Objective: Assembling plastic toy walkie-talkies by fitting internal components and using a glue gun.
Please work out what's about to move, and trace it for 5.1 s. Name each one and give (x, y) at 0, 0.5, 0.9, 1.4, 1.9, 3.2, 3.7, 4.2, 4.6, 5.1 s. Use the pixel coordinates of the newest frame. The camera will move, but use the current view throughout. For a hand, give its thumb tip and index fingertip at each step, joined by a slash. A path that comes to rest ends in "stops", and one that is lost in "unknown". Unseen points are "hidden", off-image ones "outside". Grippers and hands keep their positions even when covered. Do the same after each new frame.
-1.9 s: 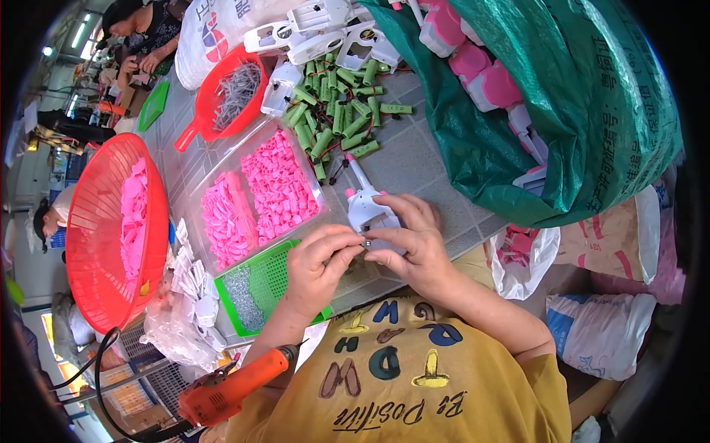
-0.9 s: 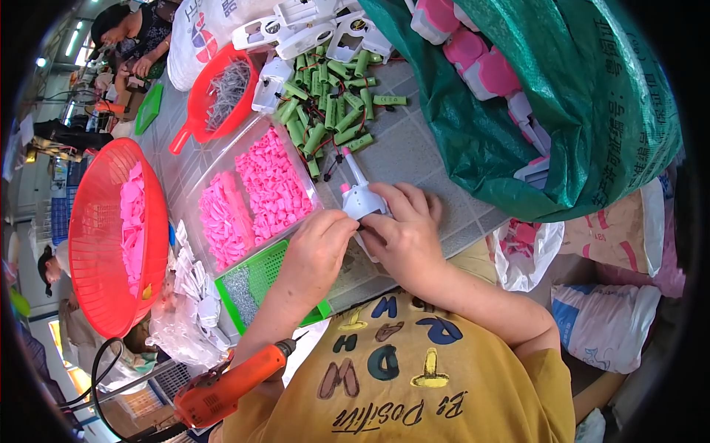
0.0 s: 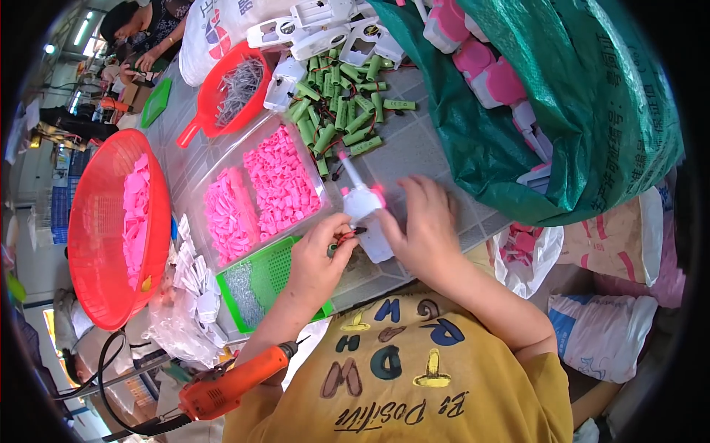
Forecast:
white and pink toy walkie-talkie: (368, 219) (374, 211) (392, 198) (390, 184) (395, 178) (390, 189) (378, 197) (373, 200) (376, 199) (382, 196)
green battery with wires: (333, 246) (348, 254) (383, 244) (380, 246) (386, 238) (357, 226) (373, 217) (377, 227) (390, 225) (367, 231)
left hand: (353, 242)/(345, 219) (365, 250)/(358, 226) (369, 247)/(358, 207) (365, 245)/(372, 219) (383, 268)/(370, 228) (364, 231)/(352, 212) (383, 226)/(373, 212) (386, 214)/(369, 212) (369, 231)/(376, 207) (366, 241)/(362, 214)
right hand: (382, 217)/(397, 189) (384, 220)/(393, 192) (399, 198)/(399, 169) (382, 213)/(382, 168) (386, 208)/(387, 164) (384, 227)/(393, 159) (392, 225)/(382, 170) (393, 236)/(375, 174) (401, 226)/(376, 176) (406, 222)/(385, 169)

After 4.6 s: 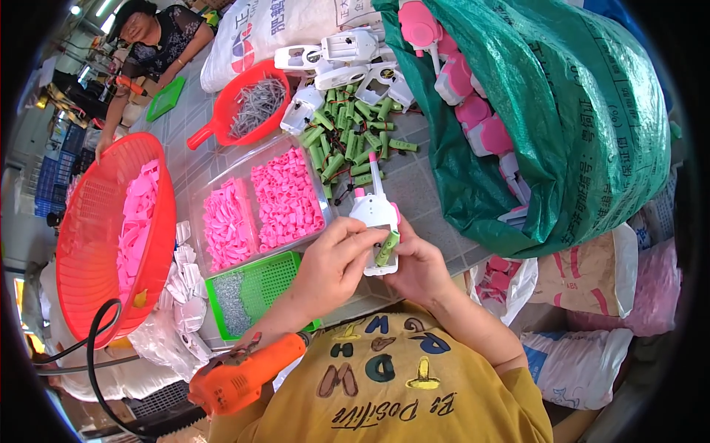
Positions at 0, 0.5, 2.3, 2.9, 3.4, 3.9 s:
white and pink toy walkie-talkie: (376, 225) (381, 223) (383, 214) (401, 215) (368, 210) (373, 213)
green battery with wires: (387, 248) (368, 251) (391, 232) (407, 230) (378, 225) (383, 229)
left hand: (368, 252)/(377, 231) (365, 260)/(366, 236) (369, 246)/(342, 216) (340, 199)/(328, 185) (298, 164)/(298, 146) (237, 190)/(233, 185)
right hand: (397, 250)/(376, 205) (401, 247)/(385, 200) (387, 231)/(385, 191) (400, 234)/(402, 190) (373, 230)/(366, 181) (379, 237)/(367, 185)

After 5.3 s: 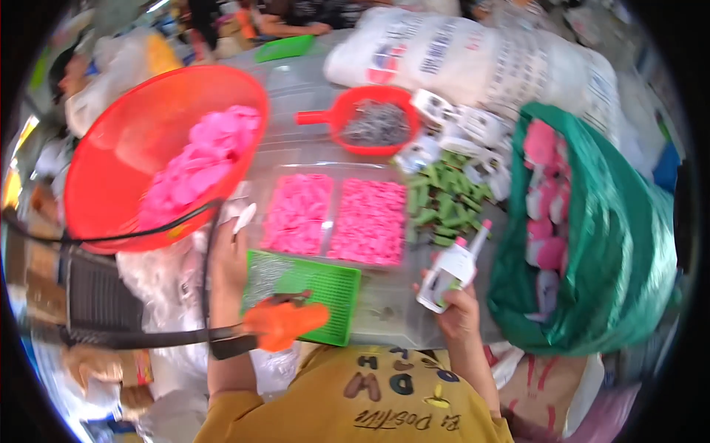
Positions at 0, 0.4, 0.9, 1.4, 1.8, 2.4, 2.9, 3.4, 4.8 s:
white and pink toy walkie-talkie: (447, 276) (445, 267) (455, 267) (461, 263) (455, 264) (457, 264) (437, 279) (443, 296) (431, 300)
white plastic battery cover: (244, 218) (401, 259) (424, 265) (435, 273) (441, 273) (441, 274) (421, 285) (432, 307) (430, 310)
red basket of pink parts: (166, 158) (166, 158) (166, 158) (166, 158) (166, 158) (166, 158) (166, 158) (166, 158) (131, 419)
left hand: (243, 231)/(239, 218) (380, 267)/(387, 232) (414, 273)/(419, 233) (428, 294)/(429, 255) (432, 297)/(430, 261) (433, 295)/(424, 251) (414, 297)/(410, 278) (169, 253)/(168, 253) outside
right hand: (446, 298)/(448, 253) (442, 286)/(448, 238) (448, 289)/(457, 240) (453, 291)/(462, 241) (481, 266)/(461, 243) (452, 272)/(460, 240) (439, 292)/(449, 262) (444, 299)/(452, 279) (432, 269)/(431, 259)

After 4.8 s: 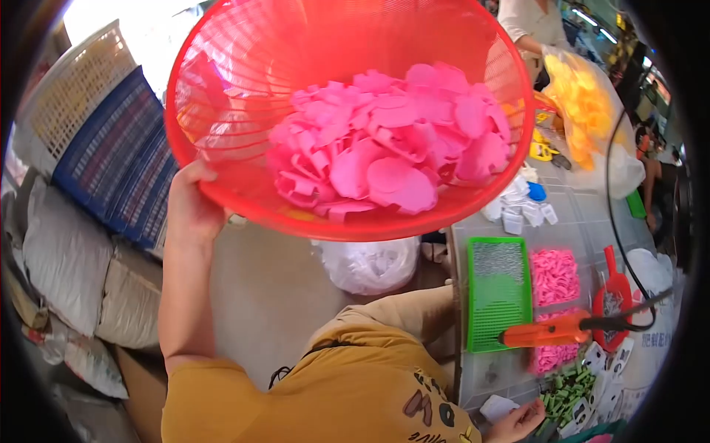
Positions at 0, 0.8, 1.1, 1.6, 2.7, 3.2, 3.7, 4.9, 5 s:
red basket of pink parts: (349, 120) (246, 277) (260, 338) (261, 351) hidden hidden hidden hidden hidden
left hand: (210, 171)/(230, 139) (239, 339)/(241, 335) (263, 394)/(265, 392) (275, 359)/(276, 359) (466, 190)/(468, 163) (466, 181)/(471, 158) (502, 195)/(509, 180) (574, 328)/(590, 319) (556, 365)/(572, 365)
right hand: (520, 401)/(530, 398) (548, 378)/(551, 376) (555, 369)/(558, 371) (551, 397)/(560, 393) (505, 436)/(512, 436) (499, 442)/(506, 441) (502, 440)/(509, 436) (490, 440)/(514, 434) (488, 440)/(517, 433)

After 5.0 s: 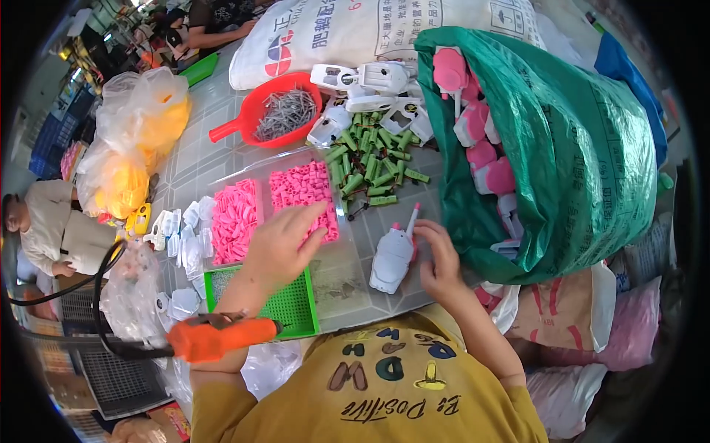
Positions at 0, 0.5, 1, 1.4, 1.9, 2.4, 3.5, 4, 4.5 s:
white and pink toy walkie-talkie: (392, 259) (381, 261) (343, 272) (343, 272) (343, 273) (343, 273) (344, 271) (374, 266) (394, 250)
white plastic battery cover: (387, 271) (368, 265) (332, 273) (333, 274) (333, 275) (333, 275) (335, 274) (359, 268) (376, 256)
orange electric screwdriver: (222, 337) (222, 337) (215, 290) (214, 286) (214, 291) (210, 310) (265, 293) (243, 348) (243, 348)
left hand: (315, 229)/(313, 203) (268, 255)/(274, 228) (252, 302)/(234, 251) (251, 273)/(240, 267) (249, 280)/(236, 266) (257, 286)/(243, 270) (313, 288)/(307, 281) (354, 290)/(365, 254) (376, 271)/(377, 238)
right hand: (430, 258)/(417, 229) (378, 286)/(364, 252) (341, 290)/(331, 256) (343, 287)/(332, 253) (345, 288)/(333, 253) (346, 292)/(336, 253) (345, 292)/(336, 253) (382, 286)/(386, 243) (407, 276)/(421, 236)

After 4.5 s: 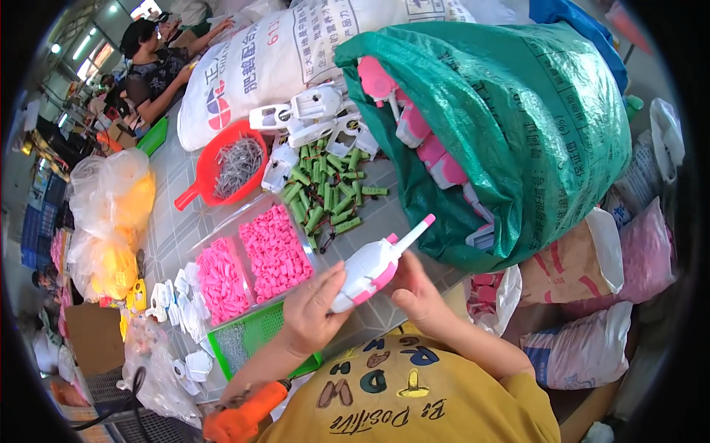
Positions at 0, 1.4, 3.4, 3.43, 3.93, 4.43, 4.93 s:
white and pink toy walkie-talkie: (365, 274) (445, 329) (242, 246) (219, 258) (159, 406) (173, 422) (148, 382)
left hand: (355, 297)/(343, 268) (341, 293)/(329, 264) (250, 278)/(242, 247) (228, 286)/(221, 258) (167, 413)/(161, 401) (182, 426)/(174, 417) (158, 390)/(149, 376)
right hand: (385, 295)/(390, 252) (454, 343)/(435, 318) (295, 282)/(271, 250) (294, 283)/(268, 249) (334, 230)/(324, 220) (353, 204)/(348, 195) (381, 192)/(375, 190)

